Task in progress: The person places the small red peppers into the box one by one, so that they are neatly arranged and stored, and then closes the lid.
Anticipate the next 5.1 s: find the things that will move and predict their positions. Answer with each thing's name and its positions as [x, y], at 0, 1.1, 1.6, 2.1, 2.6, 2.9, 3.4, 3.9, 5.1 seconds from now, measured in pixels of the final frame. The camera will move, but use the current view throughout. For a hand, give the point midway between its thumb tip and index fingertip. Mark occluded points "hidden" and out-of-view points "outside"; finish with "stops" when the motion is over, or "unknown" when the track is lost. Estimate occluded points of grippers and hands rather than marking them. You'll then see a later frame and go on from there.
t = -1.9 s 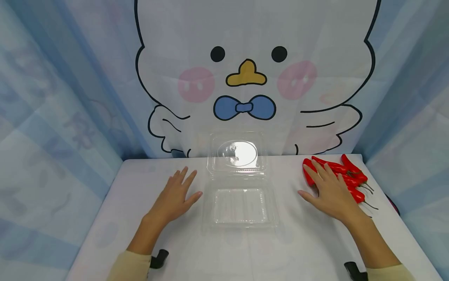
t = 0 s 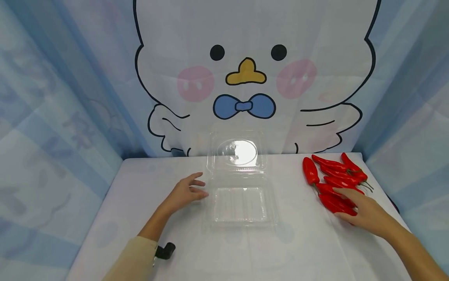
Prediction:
small red pepper: [338, 207] [339, 209] [338, 208] [337, 207] [337, 208] [337, 208] [338, 208] [334, 202] [314, 187]
right hand: [334, 204] [341, 208] [340, 211] [339, 211] [339, 211] [339, 211] [340, 210] [336, 206] [316, 190]

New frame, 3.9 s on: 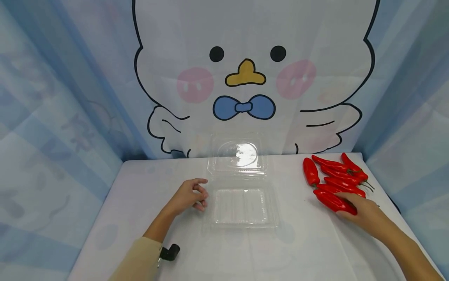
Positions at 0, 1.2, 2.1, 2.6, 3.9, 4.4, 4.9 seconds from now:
small red pepper: [335, 202] [315, 188] [288, 180] [277, 179] [249, 181] [243, 181] [240, 184]
right hand: [336, 206] [317, 191] [292, 183] [282, 182] [255, 182] [250, 182] [245, 185]

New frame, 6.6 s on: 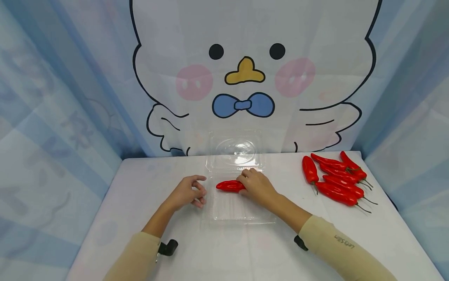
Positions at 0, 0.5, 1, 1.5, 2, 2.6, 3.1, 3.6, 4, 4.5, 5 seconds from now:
right hand: [240, 186] [240, 187] [240, 187] [241, 187] [245, 187] [261, 185] [284, 184] [308, 186] [323, 190] [333, 192] [337, 194]

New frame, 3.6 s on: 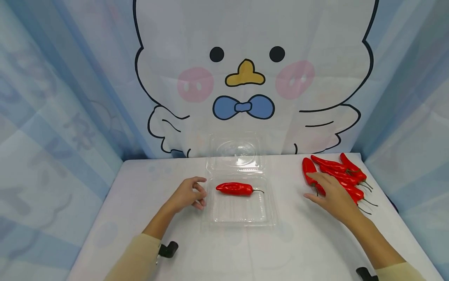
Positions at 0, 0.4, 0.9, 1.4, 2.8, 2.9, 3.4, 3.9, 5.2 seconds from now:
small red pepper: [342, 194] [342, 194] [342, 194] [336, 194] [335, 194] [334, 194] [334, 195] [336, 196] [337, 184]
right hand: [308, 187] [323, 191] [333, 193] [337, 195] [336, 198] [335, 198] [335, 199] [337, 200] [340, 190]

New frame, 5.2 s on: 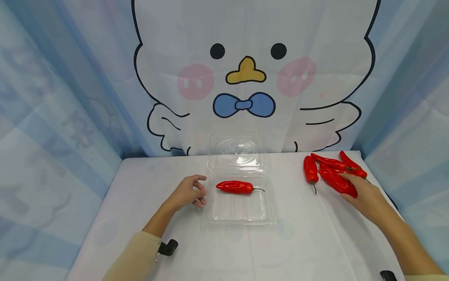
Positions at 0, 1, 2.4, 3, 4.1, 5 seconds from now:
small red pepper: [338, 183] [313, 177] [278, 182] [262, 184] [239, 190] [234, 195]
right hand: [340, 188] [318, 181] [282, 186] [266, 186] [244, 191] [239, 196]

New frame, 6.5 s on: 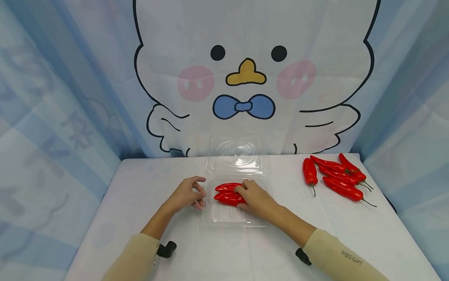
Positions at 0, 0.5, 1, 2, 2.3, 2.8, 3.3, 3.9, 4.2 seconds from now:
right hand: [238, 199] [237, 199] [237, 199] [240, 197] [245, 194] [263, 188] [291, 185] [324, 188] [335, 186]

